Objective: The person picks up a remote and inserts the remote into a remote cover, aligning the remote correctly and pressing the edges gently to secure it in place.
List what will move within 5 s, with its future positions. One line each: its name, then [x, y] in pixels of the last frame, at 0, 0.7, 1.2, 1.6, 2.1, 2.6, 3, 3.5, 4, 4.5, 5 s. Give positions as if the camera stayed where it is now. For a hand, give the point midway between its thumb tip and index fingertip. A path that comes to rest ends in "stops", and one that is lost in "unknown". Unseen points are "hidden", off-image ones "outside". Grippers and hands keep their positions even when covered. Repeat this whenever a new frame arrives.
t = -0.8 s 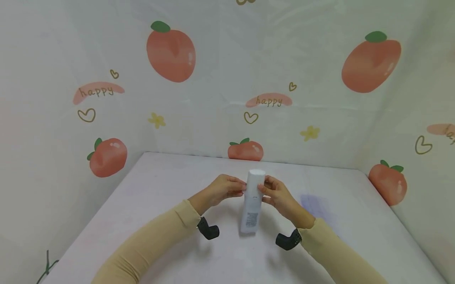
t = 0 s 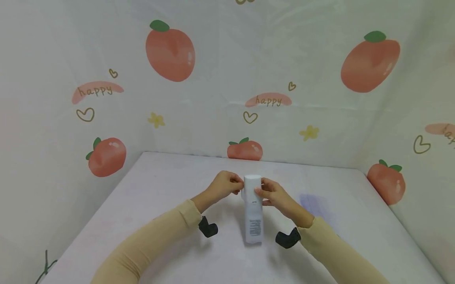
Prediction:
white remote control in a clear cover: [253, 209] [253, 212] [252, 211] [251, 201] [251, 213] [252, 209] [255, 209] [254, 213] [256, 216] [257, 219] [261, 218]
left hand: [242, 185] [239, 179] [242, 179] [244, 175] [241, 178] [242, 179] [246, 190] [245, 191] [245, 189] [244, 181] [245, 184]

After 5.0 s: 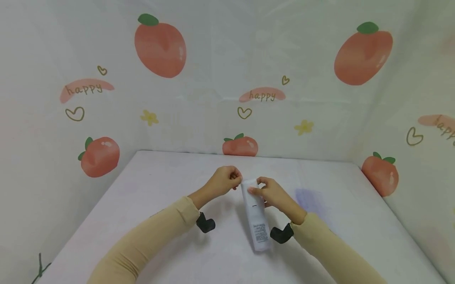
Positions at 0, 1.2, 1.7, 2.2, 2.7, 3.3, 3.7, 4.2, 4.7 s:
white remote control in a clear cover: [256, 215] [249, 206] [246, 206] [245, 204] [246, 205] [245, 206] [243, 206] stops
left hand: [239, 181] [242, 174] [243, 175] [239, 173] [240, 174] stops
right hand: [250, 191] [248, 183] [251, 181] [251, 182] [251, 183] [252, 186] [251, 188] [250, 188] [250, 184]

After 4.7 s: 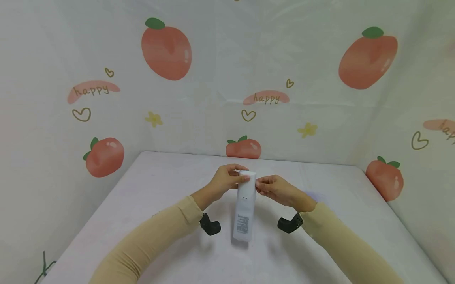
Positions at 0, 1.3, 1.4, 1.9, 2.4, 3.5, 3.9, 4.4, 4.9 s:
right hand: [253, 186] [258, 181] [259, 178] [258, 177] [257, 175] [261, 171] [263, 167] [255, 177] [250, 182]

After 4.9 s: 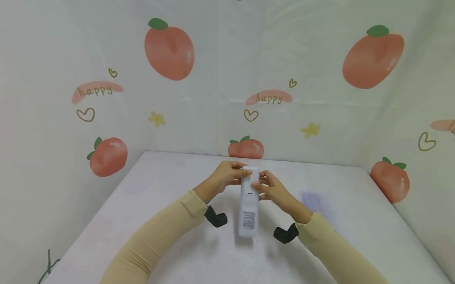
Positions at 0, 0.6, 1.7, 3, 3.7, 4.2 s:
white remote control in a clear cover: [249, 201] [251, 201] [251, 201] [252, 177] [247, 199] [245, 204]
left hand: [249, 170] [250, 171] [248, 172] [245, 175] [240, 194] [239, 200]
right hand: [252, 183] [253, 186] [252, 184] [256, 178] [249, 199] [247, 204]

